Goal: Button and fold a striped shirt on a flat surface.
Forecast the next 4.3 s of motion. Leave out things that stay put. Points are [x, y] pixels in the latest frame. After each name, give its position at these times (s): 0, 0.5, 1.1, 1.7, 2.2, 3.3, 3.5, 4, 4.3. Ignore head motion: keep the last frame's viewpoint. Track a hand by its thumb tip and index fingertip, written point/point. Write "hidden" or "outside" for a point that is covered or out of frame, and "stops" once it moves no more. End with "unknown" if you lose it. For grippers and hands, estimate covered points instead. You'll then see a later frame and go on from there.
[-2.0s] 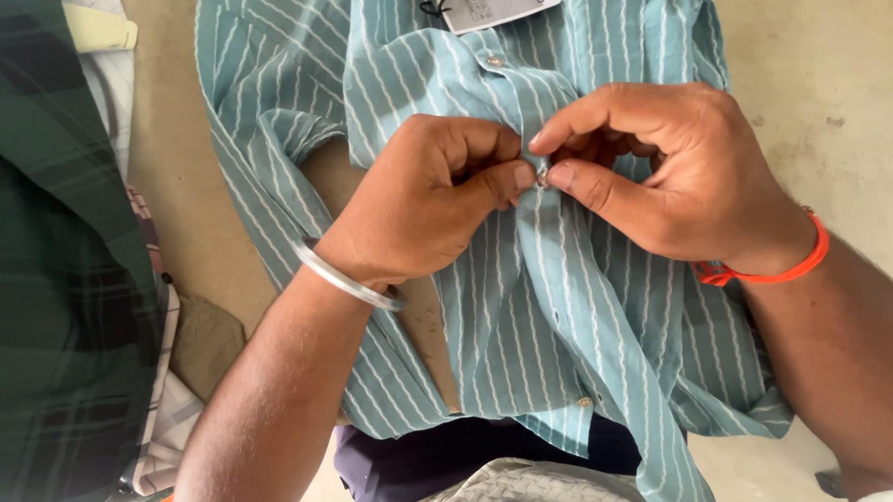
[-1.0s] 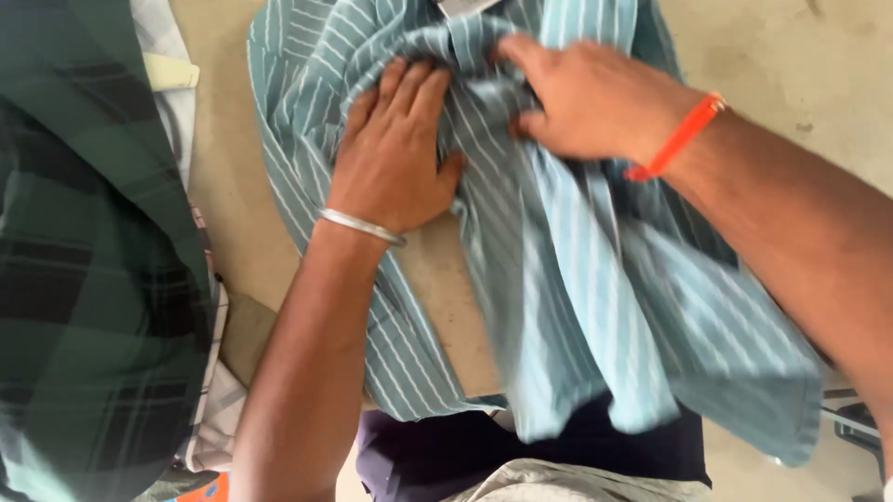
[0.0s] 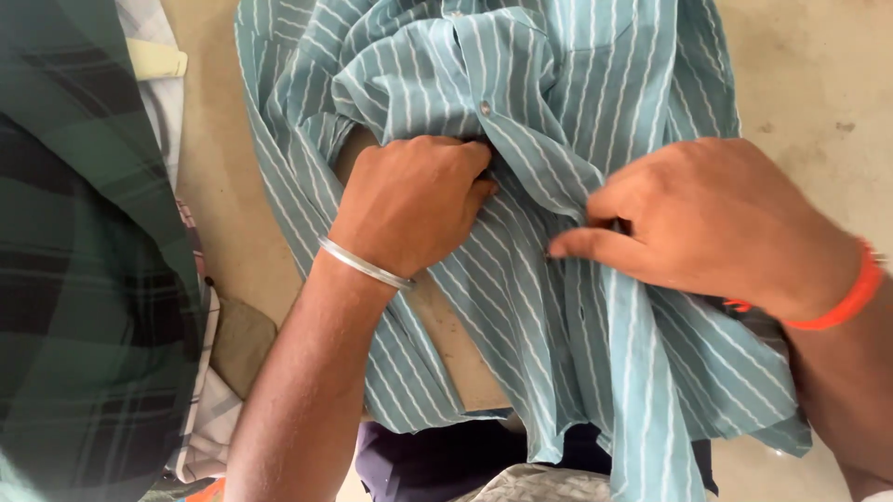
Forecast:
teal shirt with white stripes: [530, 216] [520, 204] [527, 194] [561, 201] [550, 205] [555, 217] [551, 220] stops
left hand: [487, 186]/[470, 176] [474, 185]/[469, 176] [491, 184]/[485, 167] [529, 181]/[528, 164] [531, 190]/[521, 170] [548, 193]/[545, 174] [537, 187]/[541, 170] [543, 187]/[531, 172] [542, 193]/[537, 186]
right hand: [570, 255]/[617, 236] [560, 198]/[564, 186] [563, 197]/[578, 198] [578, 162]/[606, 162] [570, 163]/[587, 156] [571, 169]/[559, 180] [559, 203]/[567, 188] [565, 188]/[573, 190] [564, 198]/[585, 203]

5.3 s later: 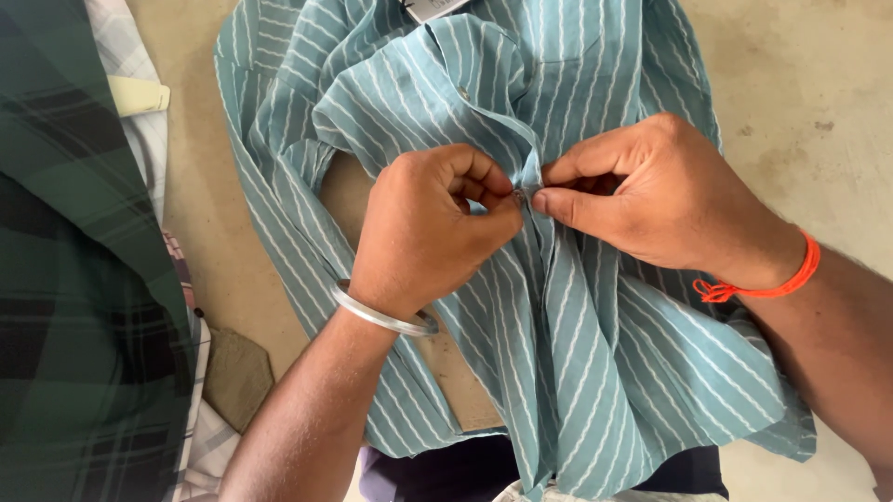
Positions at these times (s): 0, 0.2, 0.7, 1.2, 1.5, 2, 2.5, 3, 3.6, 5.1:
teal shirt with white stripes: [533, 234] [531, 235] [524, 234] [521, 231] [518, 230] [517, 228] [519, 224] [525, 231] [520, 192] [718, 315]
left hand: [515, 209]/[501, 198] [517, 210]/[504, 198] [506, 205]/[496, 195] [500, 199]/[501, 191] [498, 198]/[502, 188] [495, 198]/[521, 166] [502, 199]/[502, 188] [494, 205]/[504, 208] [480, 178]/[435, 118] outside
right hand: [545, 205]/[546, 201] [545, 206]/[546, 202] [539, 203]/[529, 195] [529, 199]/[527, 187] [527, 197]/[532, 186] [524, 198]/[526, 185] [534, 182]/[528, 182] [537, 172]/[523, 190] [577, 180]/[579, 89] outside

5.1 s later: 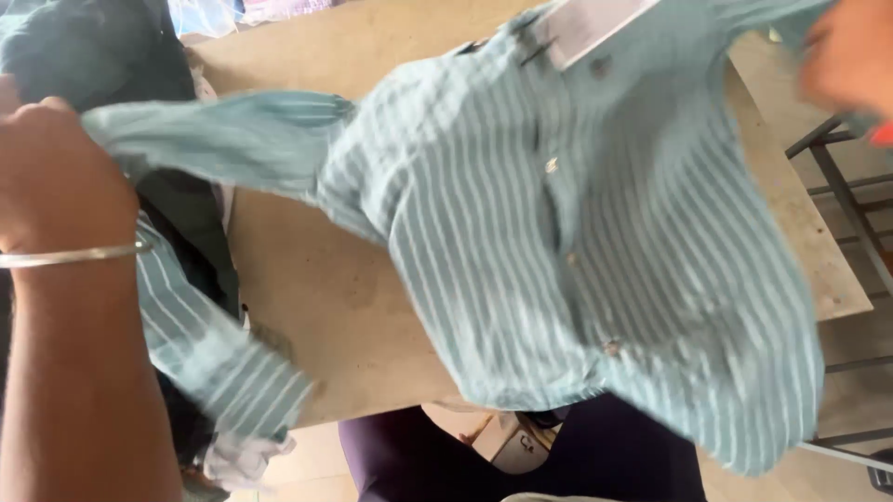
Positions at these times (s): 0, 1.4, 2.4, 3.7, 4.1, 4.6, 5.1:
teal shirt with white stripes: [572, 230] [512, 181] [498, 166] [488, 176] [490, 171] [484, 158] [483, 152]
left hand: [117, 153]/[133, 144] [471, 157]/[452, 101] [488, 254]/[486, 252] [487, 298]/[469, 275] [483, 280]/[477, 278] [460, 250]/[452, 254] [455, 242]/[449, 242]
right hand: [841, 93]/[829, 86] [536, 86]/[539, 40] [504, 260]/[547, 248] [532, 260]/[557, 246] [518, 267]/[552, 250] [523, 246]/[565, 222] [531, 215]/[530, 211]

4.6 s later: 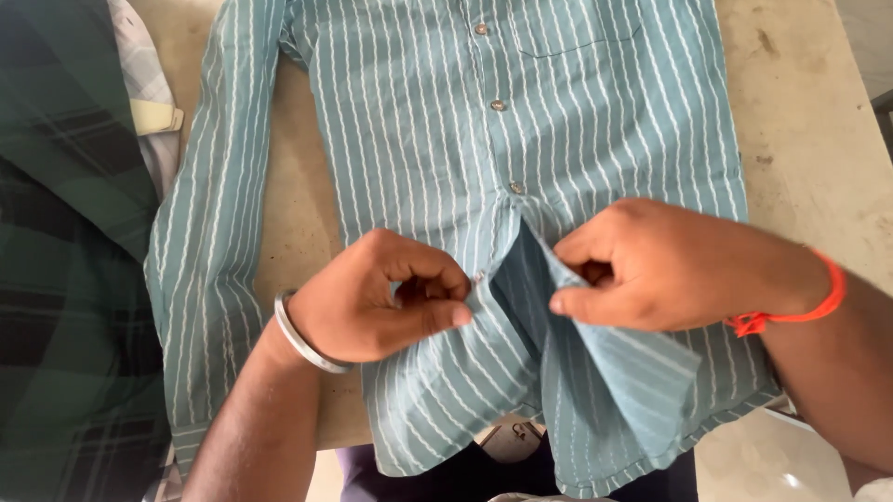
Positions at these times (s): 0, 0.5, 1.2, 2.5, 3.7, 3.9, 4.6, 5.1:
teal shirt with white stripes: [513, 174] [513, 171] [513, 192] [514, 202] [512, 198] [509, 199] [514, 195] [513, 191]
left hand: [469, 321]/[456, 317] [462, 312]/[453, 304] [521, 330]/[515, 322] [509, 312]/[493, 335] [500, 295]/[502, 302] [506, 299]/[495, 306] [505, 300]/[492, 301] [469, 239]/[452, 208]
right hand: [556, 307]/[620, 281] [577, 283]/[572, 264] [534, 315]/[531, 313] [534, 317]/[518, 317] [513, 308]/[523, 289] [509, 309]/[518, 292] [524, 304]/[519, 293] [571, 223]/[579, 175]

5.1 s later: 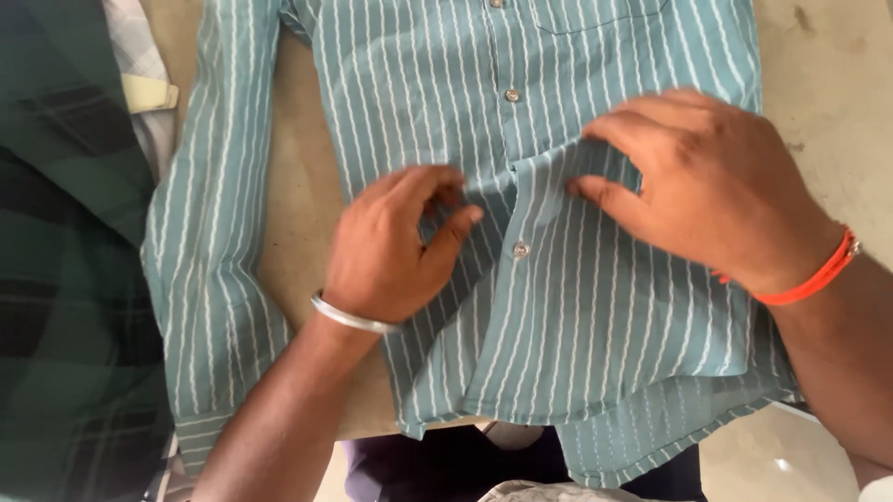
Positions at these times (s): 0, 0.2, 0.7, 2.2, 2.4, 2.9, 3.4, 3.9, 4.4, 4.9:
teal shirt with white stripes: [519, 165] [532, 156] [523, 175] hidden hidden outside [574, 224] [563, 243] [565, 143] [566, 106]
left hand: [474, 215]/[456, 183] [432, 201]/[409, 133] [402, 241]/[388, 237] [438, 457]/[450, 381] outside outside outside [321, 242]/[273, 100] [358, 41]/outside outside
right hand: [578, 198]/[587, 148] [616, 219]/[618, 108] [647, 202]/[613, 171] unknown

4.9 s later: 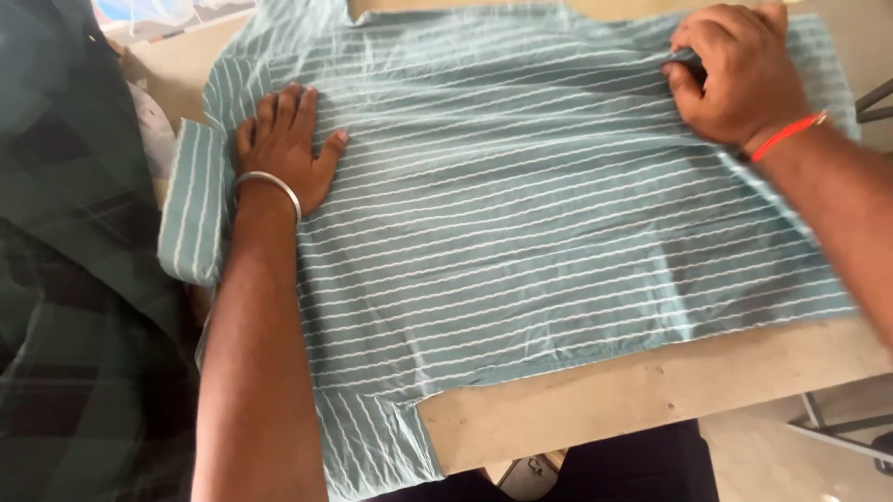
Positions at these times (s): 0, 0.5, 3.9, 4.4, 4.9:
teal shirt with white stripes: [509, 202] [534, 281] [498, 258] stops
left hand: [343, 135]/[310, 88] [377, 242]/[337, 189] [341, 122]/[316, 78] [322, 123]/[289, 74] [310, 374]/[266, 308]
right hand: [672, 77]/[672, 63] [679, 174]/[684, 143] unknown

